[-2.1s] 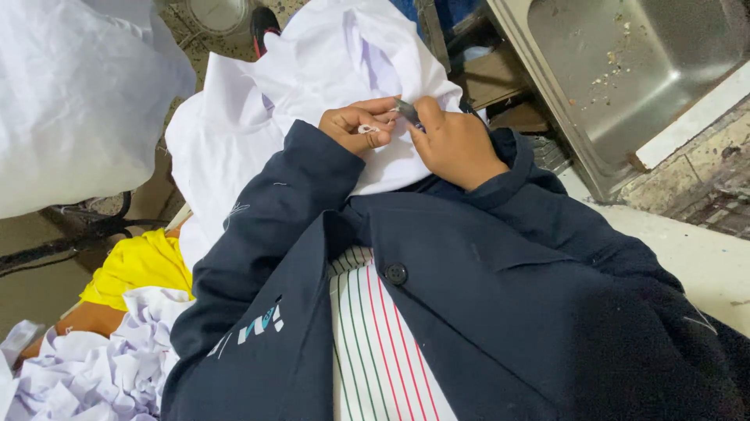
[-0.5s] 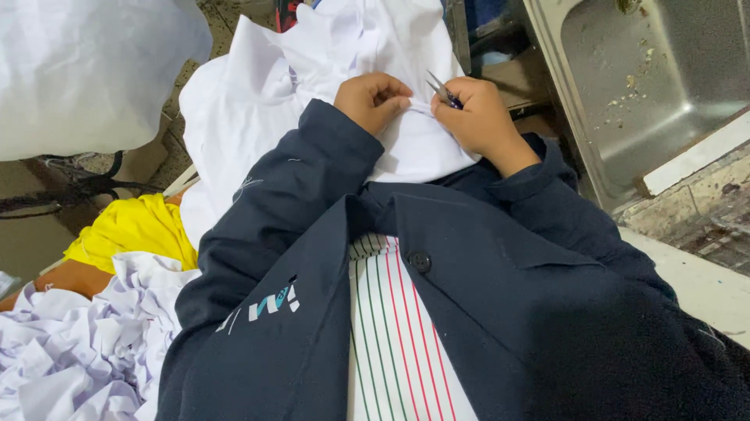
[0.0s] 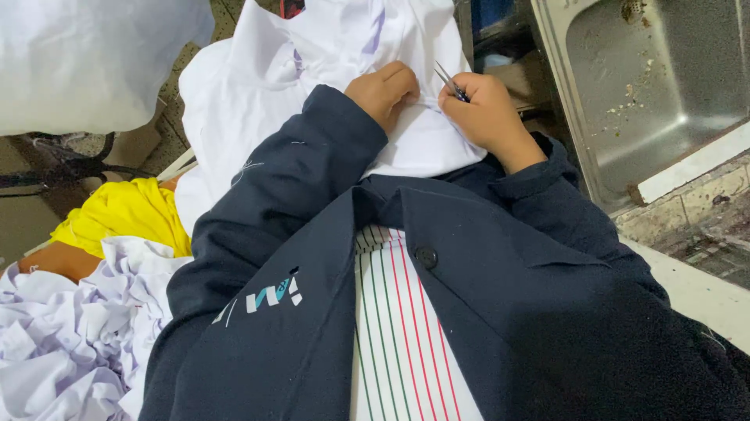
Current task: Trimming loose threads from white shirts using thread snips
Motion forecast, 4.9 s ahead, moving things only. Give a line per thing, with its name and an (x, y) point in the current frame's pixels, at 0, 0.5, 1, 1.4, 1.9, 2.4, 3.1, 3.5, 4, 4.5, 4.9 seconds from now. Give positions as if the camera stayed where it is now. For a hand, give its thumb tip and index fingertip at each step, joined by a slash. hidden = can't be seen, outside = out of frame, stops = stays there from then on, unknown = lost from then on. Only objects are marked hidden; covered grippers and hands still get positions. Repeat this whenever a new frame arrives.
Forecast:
purple-handled thread snips: (454, 87) (462, 90) (461, 98) (460, 97) (460, 95) (451, 99) (435, 96) (442, 93) (498, 118) (462, 155) (462, 149)
white collared shirt: (328, 76) (329, 75) (348, 78) (329, 69) (327, 71) (324, 72) (319, 74) (316, 70) (341, 74) (360, 94) (341, 86)
left hand: (401, 93)/(411, 97) (397, 88)/(409, 87) (319, 24)/outside (410, 91)/(419, 90) (384, 88)/(400, 86) (393, 84)/(410, 80) (393, 87)/(405, 81) (365, 47)/(371, 43) (409, 77)/(418, 72) (362, 87)/(368, 75) (420, 115)/(416, 118)
right hand: (447, 101)/(445, 112) (449, 110)/(469, 91) (448, 114)/(473, 112) (448, 111)/(470, 110) (451, 108)/(470, 109) (439, 112)/(469, 104) (430, 109)/(458, 104) (442, 101)/(460, 96) (474, 133)/(483, 106) (469, 139)/(444, 131) (466, 138)/(445, 134)

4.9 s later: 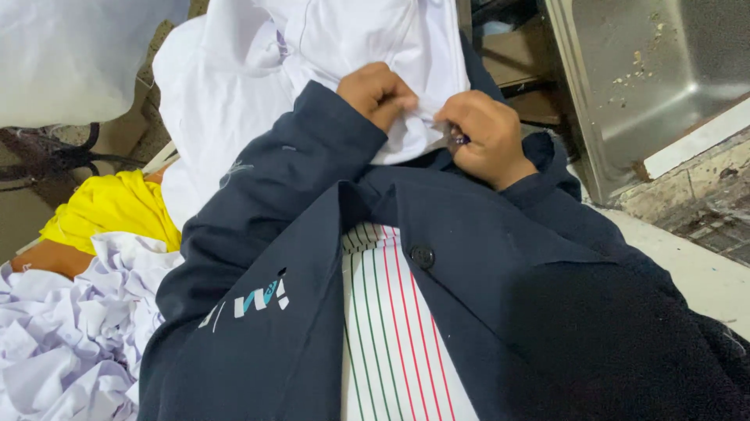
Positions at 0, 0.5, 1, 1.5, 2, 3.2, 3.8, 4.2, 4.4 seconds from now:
purple-handled thread snips: (456, 137) (457, 127) (435, 106) (414, 114) (381, 133) (424, 107) (537, 53) (534, 95) (503, 78)
white collared shirt: (322, 70) (305, 73) (292, 82) (282, 88) (275, 92) (298, 111) (315, 104) (304, 121) (295, 118)
left hand: (411, 98)/(406, 102) (370, 77)/(364, 90) (397, 103)/(393, 106) (358, 111)/(364, 118) (356, 129)/(356, 132) (202, 118)/(194, 102) (246, 246)/(215, 237) (208, 284)/(199, 275) (211, 247)/(206, 218)
right hand: (461, 124)/(438, 121) (436, 122)/(442, 117) (424, 123)/(438, 98) (408, 130)/(428, 105) (381, 145)/(410, 135) (403, 122)/(413, 74) (511, 66)/(525, 60) (506, 104)/(523, 101) (499, 99)/(492, 74)

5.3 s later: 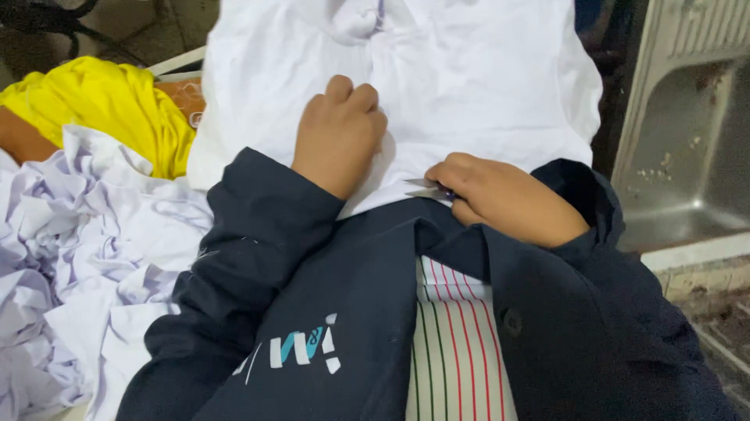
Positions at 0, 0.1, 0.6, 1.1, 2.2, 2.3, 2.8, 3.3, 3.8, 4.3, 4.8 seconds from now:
purple-handled thread snips: (437, 191) (443, 192) (444, 189) (454, 184) (421, 133) (418, 126) (392, 128) (408, 165) (420, 130) (422, 127) (411, 110)
white collared shirt: (404, 94) (405, 92) (405, 98) (408, 102) (394, 102) (390, 102) (385, 101) (393, 103) (393, 104) (390, 104) (387, 96)
left hand: (365, 127)/(365, 131) (367, 129)/(368, 132) (367, 113)/(381, 113) (383, 127)/(382, 137) (361, 94)/(361, 105) (369, 89)/(362, 105) (363, 103)/(360, 108) (377, 121)/(393, 109) (360, 94)/(369, 104) (355, 76)/(373, 73) (361, 79)/(372, 85)
right hand: (461, 207)/(426, 183) (464, 207)/(431, 184) (462, 208)/(434, 182) (461, 201)/(445, 176) (419, 149)/(440, 142) (417, 141)/(441, 134) (397, 140)/(422, 135) (406, 181)/(430, 168) (416, 152)/(432, 138) (416, 143)/(425, 136) (407, 125)/(425, 123)

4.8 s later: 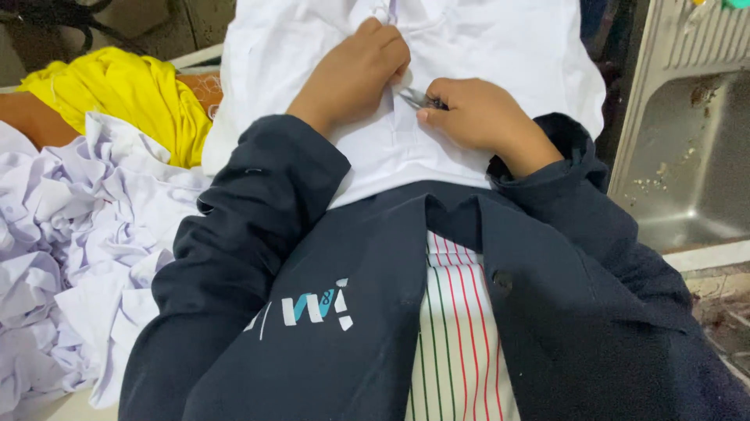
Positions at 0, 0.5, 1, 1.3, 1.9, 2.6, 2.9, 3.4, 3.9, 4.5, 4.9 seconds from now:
purple-handled thread snips: (425, 102) (427, 70) (435, 67) (443, 55) (425, 73) (415, 78) (420, 84) (438, 73) (479, 27) (498, 24) (482, 33)
white collared shirt: (404, 88) (401, 81) (398, 81) (404, 82) (403, 83) (402, 88) (402, 85) (403, 78) (406, 74) (419, 81) (418, 81)
left hand: (380, 71)/(391, 76) (377, 42)/(380, 42) outside (377, 64)/(386, 65) (374, 52)/(384, 47) (379, 53)/(390, 54) (371, 18)/outside (377, 11)/(384, 10) (405, 49)/(408, 33) (404, 24)/(395, 25) (406, 12)/(394, 10)
right hand: (421, 116)/(438, 115) (420, 86)/(436, 85) (427, 82)/(439, 84) (431, 67)/(443, 71) (420, 85)/(441, 89) (416, 87)/(436, 80) (420, 92)/(437, 86) (431, 87)/(449, 82) (465, 38)/(480, 50) (484, 33)/(495, 45) (471, 42)/(483, 44)

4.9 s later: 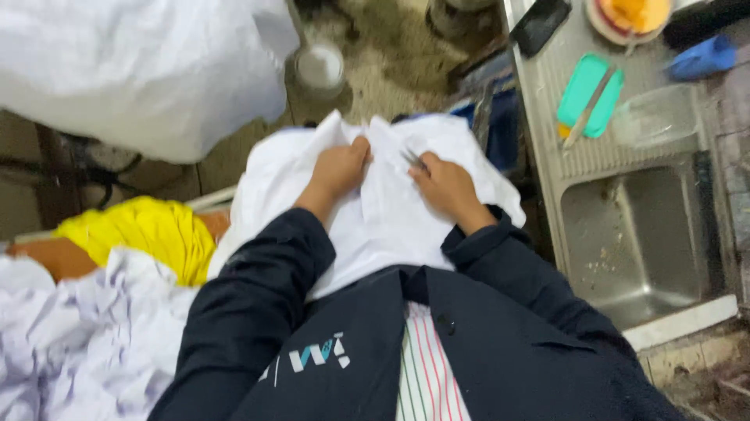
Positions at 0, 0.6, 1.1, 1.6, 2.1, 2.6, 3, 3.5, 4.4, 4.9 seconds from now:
purple-handled thread snips: (418, 164) (392, 160) (383, 168) (408, 154) (393, 166) (394, 166) (387, 163) (422, 130) (418, 133) (420, 127)
white collared shirt: (381, 196) (377, 189) (371, 195) (368, 197) (370, 195) (367, 195) (366, 193) (371, 186) stops
left hand: (368, 156)/(360, 155) (368, 147)/(361, 145) (342, 131)/(345, 131) (362, 173)/(364, 170) (362, 156)/(365, 157) (361, 154)/(362, 155) (360, 152)/(362, 154) (361, 143)/(361, 140) (396, 124)/(369, 100) (315, 99)/(322, 92)
right hand: (411, 169)/(421, 170) (384, 167)/(397, 171) (379, 176)/(394, 175) (397, 165)/(407, 163) (387, 175)/(404, 175) (392, 174)/(400, 176) (384, 169)/(395, 174) (416, 137)/(421, 148) (413, 139)/(419, 147) (416, 132)/(419, 143)

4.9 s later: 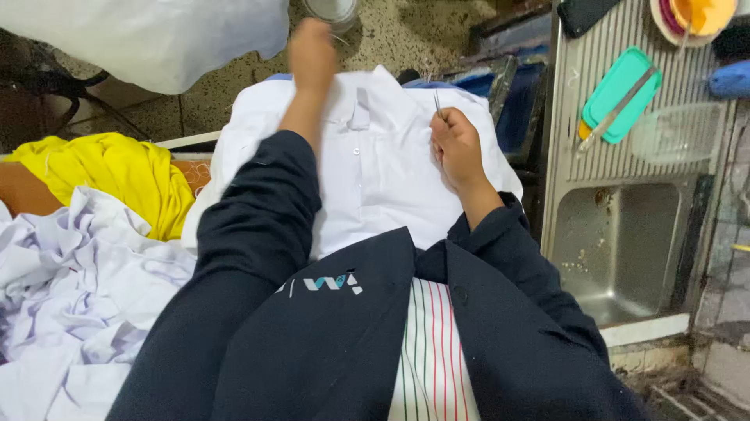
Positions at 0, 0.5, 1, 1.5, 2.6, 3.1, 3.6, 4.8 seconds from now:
purple-handled thread snips: (439, 111) (446, 111) (439, 111) (414, 135) (436, 165) (422, 167) (429, 165) (442, 217)
white collared shirt: (369, 164) (363, 165) (361, 167) (361, 178) (365, 170) (365, 174) (368, 178) (374, 174)
left hand: (322, 46)/(330, 38) (288, 14)/(290, 18) (341, 125)/(345, 129) (330, 99)/(329, 106) (407, 157)/(395, 156) (390, 152)/(385, 160) (381, 152)/(375, 159) (422, 214)/(416, 223)
right hand: (435, 117)/(435, 129) (442, 116)/(438, 126) (434, 117)/(435, 128) (406, 142)/(409, 139) (409, 169)/(421, 171) (394, 175)/(407, 169) (402, 170)/(415, 165) (443, 232)/(458, 219)

